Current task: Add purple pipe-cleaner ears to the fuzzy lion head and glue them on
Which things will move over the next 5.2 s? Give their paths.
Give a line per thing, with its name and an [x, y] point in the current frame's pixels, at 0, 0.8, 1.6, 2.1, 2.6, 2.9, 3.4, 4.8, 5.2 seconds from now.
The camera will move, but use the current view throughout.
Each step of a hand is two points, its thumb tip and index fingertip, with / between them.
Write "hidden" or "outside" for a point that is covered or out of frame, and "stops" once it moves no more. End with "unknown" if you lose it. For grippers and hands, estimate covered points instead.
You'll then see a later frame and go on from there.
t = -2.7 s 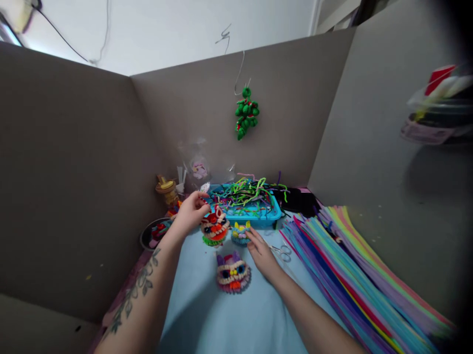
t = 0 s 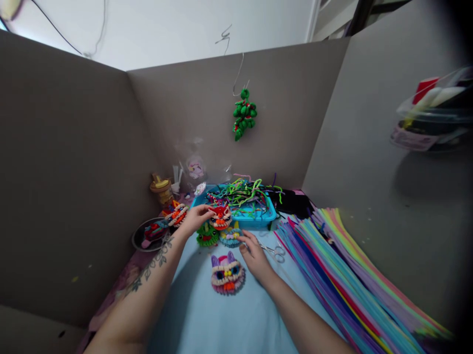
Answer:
orange and cream pipe-cleaner lion head: [220, 217] [222, 229] stops
right hand: [240, 245]/[236, 239] [238, 246]/[234, 243] [235, 249]/[232, 241] [235, 247]/[232, 239] [231, 253]/[225, 242] [229, 253]/[222, 242] [232, 250]/[226, 244] [243, 265]/[237, 263] [315, 256]/[311, 256]

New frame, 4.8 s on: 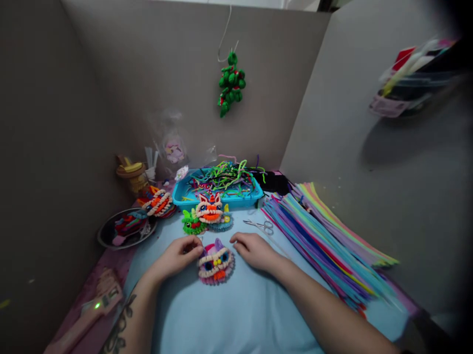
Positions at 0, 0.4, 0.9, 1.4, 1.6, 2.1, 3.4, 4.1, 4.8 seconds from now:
left hand: [205, 247]/[202, 253] [202, 243]/[203, 244] [200, 243]/[201, 242] [200, 244]/[202, 244] [199, 243]/[201, 244] [200, 242]/[201, 243] [220, 272]/[223, 250] [221, 274]/[227, 265] [211, 259]/[214, 245]
right hand: [237, 243]/[230, 242] [303, 222]/[298, 224] [297, 235]/[293, 230] [299, 233]/[295, 227] [295, 236]/[289, 230] [294, 242]/[290, 241] [232, 255]/[223, 256] [232, 258]/[221, 257] [234, 253]/[224, 253]

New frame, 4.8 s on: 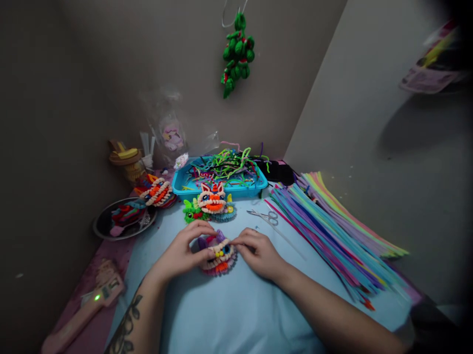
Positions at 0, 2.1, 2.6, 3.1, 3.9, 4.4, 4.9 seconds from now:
right hand: [238, 245]/[228, 245] [244, 248]/[236, 251] [246, 249]/[238, 253] unknown

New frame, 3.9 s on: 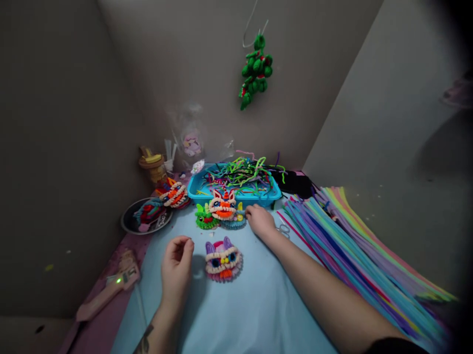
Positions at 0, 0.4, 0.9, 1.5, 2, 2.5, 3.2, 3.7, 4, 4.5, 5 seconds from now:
left hand: [193, 240]/[189, 241] [161, 226]/[163, 224] [171, 216]/[168, 210] [174, 218]/[171, 221] [201, 249]/[200, 248] [204, 254]/[204, 252] [210, 259]/[210, 250] [212, 263]/[214, 262] [210, 262]/[213, 260] [208, 264]/[211, 266] [210, 264]/[213, 265]
right hand: [248, 214]/[245, 216] [255, 233]/[254, 237] [257, 239]/[255, 241] [251, 244]/[247, 247] [238, 256]/[232, 258] [237, 256]/[233, 260] [244, 248]/[241, 252] [243, 251]/[239, 253] stops

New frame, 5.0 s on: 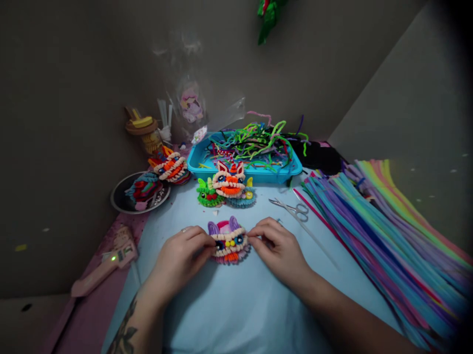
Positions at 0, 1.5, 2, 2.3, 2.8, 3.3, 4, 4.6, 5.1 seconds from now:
pink hot glue gun: [115, 257] [115, 257] [115, 257] [115, 257] [115, 257] [115, 257] [112, 262] [217, 221] [295, 213]
left hand: [212, 247]/[215, 248] [212, 248]/[214, 252] [212, 250]/[214, 252] [213, 248]/[214, 250] [213, 253]/[214, 255] [180, 248]/[182, 252] [91, 284]/[93, 275] [218, 265]/[208, 255] [170, 254]/[174, 256]
right hand: [252, 236]/[247, 237] [252, 236]/[246, 239] [251, 237]/[246, 240] [251, 238]/[245, 240] [251, 238]/[245, 240] [249, 240]/[243, 243] [248, 247]/[244, 251] [260, 315]/[222, 266] [277, 231]/[271, 245]

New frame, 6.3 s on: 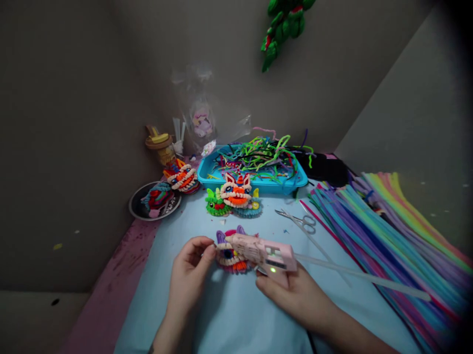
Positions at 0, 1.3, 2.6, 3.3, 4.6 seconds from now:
pink hot glue gun: [266, 257] [319, 195] [335, 193] [260, 249] [259, 244]
tiny white bead: [215, 245] [209, 250] [203, 249] [213, 257] [223, 258]
left hand: [215, 246]/[211, 245] [207, 250]/[209, 249] [204, 252]/[206, 250] [213, 256]/[215, 255] [226, 264]/[219, 247]
right hand: [255, 277]/[239, 250] [305, 205]/[311, 198] [316, 187]/[317, 191] [242, 282]/[245, 291] [242, 273]/[244, 283]

